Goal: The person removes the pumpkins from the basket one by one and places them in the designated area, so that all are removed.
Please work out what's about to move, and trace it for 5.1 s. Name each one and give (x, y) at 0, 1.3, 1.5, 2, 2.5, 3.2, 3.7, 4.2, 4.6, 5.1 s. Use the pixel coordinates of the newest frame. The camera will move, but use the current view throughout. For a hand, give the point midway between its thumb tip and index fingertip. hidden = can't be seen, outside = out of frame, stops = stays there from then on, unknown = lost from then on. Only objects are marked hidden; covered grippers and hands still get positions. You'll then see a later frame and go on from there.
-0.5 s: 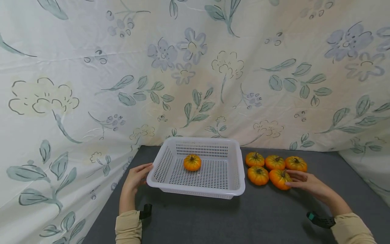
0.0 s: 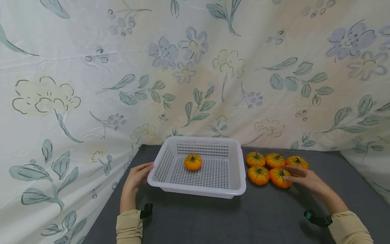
right hand: (287, 171) (263, 146) unknown

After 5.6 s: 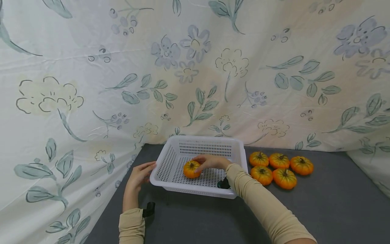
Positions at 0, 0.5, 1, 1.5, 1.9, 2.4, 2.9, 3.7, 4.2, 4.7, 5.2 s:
small orange pumpkin: (192, 170) (191, 173) (191, 173) (191, 168) (191, 163) (198, 158) (210, 154) (239, 153) (261, 156) (281, 160) (299, 168)
right hand: (194, 166) (194, 170) (194, 170) (193, 165) (194, 161) (202, 155) (215, 152) (246, 151) (269, 154) (290, 158) (311, 168)

